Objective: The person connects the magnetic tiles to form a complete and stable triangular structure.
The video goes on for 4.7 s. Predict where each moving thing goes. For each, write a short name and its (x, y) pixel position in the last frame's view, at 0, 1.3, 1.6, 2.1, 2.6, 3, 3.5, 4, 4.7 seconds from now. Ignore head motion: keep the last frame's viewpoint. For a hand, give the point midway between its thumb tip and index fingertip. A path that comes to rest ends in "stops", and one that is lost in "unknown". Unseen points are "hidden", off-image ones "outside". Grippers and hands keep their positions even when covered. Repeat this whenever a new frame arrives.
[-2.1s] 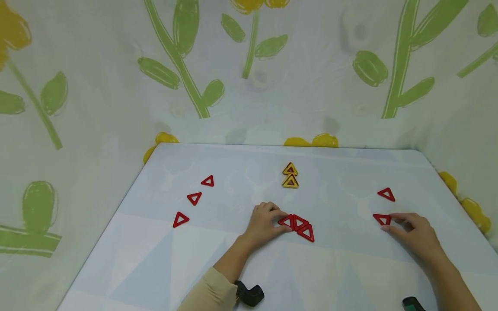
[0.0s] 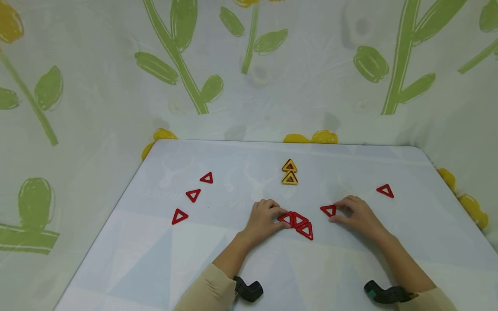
red triangular magnetic tile: (329, 210) (313, 213) (310, 213) (307, 214) stops
right hand: (332, 214) (316, 216) (314, 215) (313, 215) (312, 213) stops

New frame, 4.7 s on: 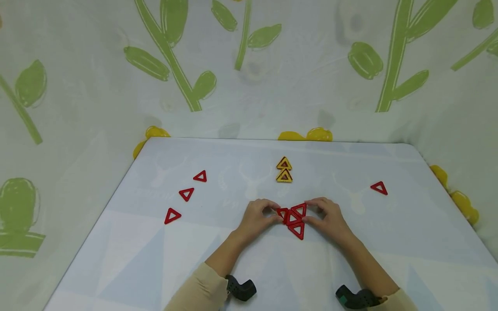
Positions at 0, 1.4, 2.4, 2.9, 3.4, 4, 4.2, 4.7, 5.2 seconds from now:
right hand: (303, 212) (299, 219) (296, 227) (295, 228) (299, 221) (301, 220) (301, 220) (301, 218) (296, 220)

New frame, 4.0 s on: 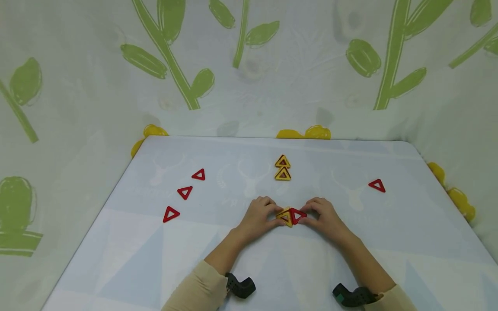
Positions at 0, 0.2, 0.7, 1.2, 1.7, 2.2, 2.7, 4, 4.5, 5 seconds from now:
red and yellow magnetic tile assembly: (290, 217) (290, 217) (289, 217) (287, 217) (287, 217) (285, 209) (283, 201) (283, 187) stops
left hand: (283, 219) (283, 219) (283, 219) (283, 219) (283, 219) (279, 214) (278, 205) (277, 190) (274, 191) (256, 192)
right hand: (299, 218) (300, 218) (299, 216) (294, 217) (291, 219) (291, 215) (289, 206) (288, 191) (299, 190) (321, 190)

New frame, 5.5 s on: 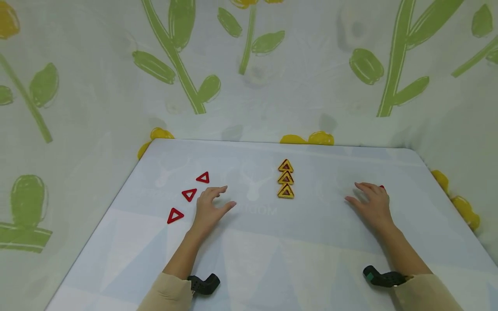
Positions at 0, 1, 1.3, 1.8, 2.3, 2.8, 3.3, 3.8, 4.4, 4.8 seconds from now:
red triangular magnetic tile: (382, 187) (382, 192) (380, 193) (369, 194) (361, 198) (353, 204) (345, 209) (338, 212) (332, 215) (326, 217)
red triangular magnetic tile: (174, 215) (174, 215) (175, 216) (178, 215) (184, 216) (190, 217) (198, 218) (205, 218) (216, 216) (224, 216)
left hand: (229, 196) (169, 216) (171, 216) (174, 216) (181, 215) (186, 217) (195, 218) (202, 218) (215, 218) (222, 217)
right hand: (351, 193) (382, 190) (380, 191) (369, 193) (363, 196) (354, 203) (346, 210) (339, 213) (333, 218) (327, 219)

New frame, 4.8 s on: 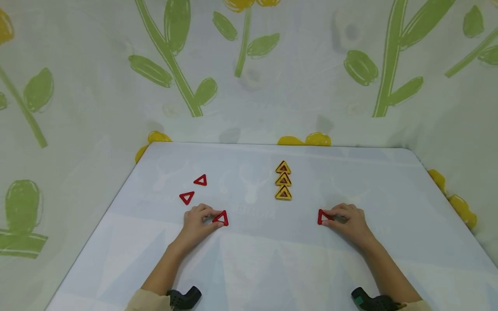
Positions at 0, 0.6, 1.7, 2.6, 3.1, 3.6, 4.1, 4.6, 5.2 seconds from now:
red triangular magnetic tile: (323, 218) (316, 220) (301, 224) (292, 224) stops
red triangular magnetic tile: (222, 219) (233, 219) (254, 221) (272, 221) (276, 222) stops
left hand: (220, 220) (232, 220) (254, 222) (271, 223) (276, 223) (276, 222) (276, 222) (263, 221) (239, 215)
right hand: (324, 220) (317, 221) (300, 225) (291, 225) stops

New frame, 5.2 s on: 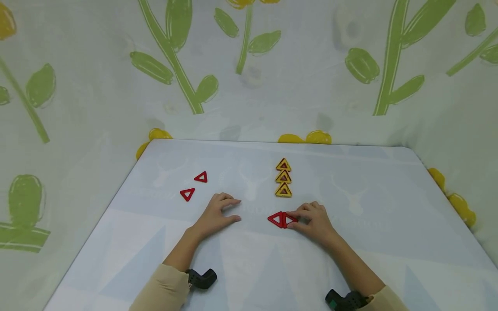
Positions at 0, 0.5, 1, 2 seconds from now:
left hand: (239, 212) (220, 205) (193, 199) (182, 197)

